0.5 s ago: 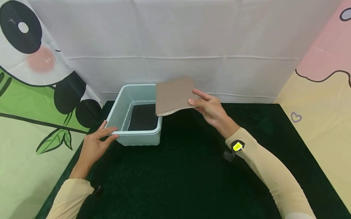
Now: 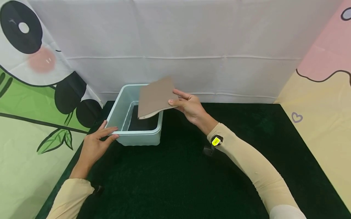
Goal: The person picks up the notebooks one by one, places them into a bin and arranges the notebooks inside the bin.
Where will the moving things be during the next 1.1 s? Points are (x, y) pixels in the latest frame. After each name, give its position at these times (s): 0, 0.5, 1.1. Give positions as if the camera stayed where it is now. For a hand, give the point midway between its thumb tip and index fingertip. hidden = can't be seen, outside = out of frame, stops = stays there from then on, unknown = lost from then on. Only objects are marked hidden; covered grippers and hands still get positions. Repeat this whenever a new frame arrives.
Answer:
taupe notebook: (156, 97) (146, 100) (141, 105)
right hand: (167, 96) (153, 97) (146, 101)

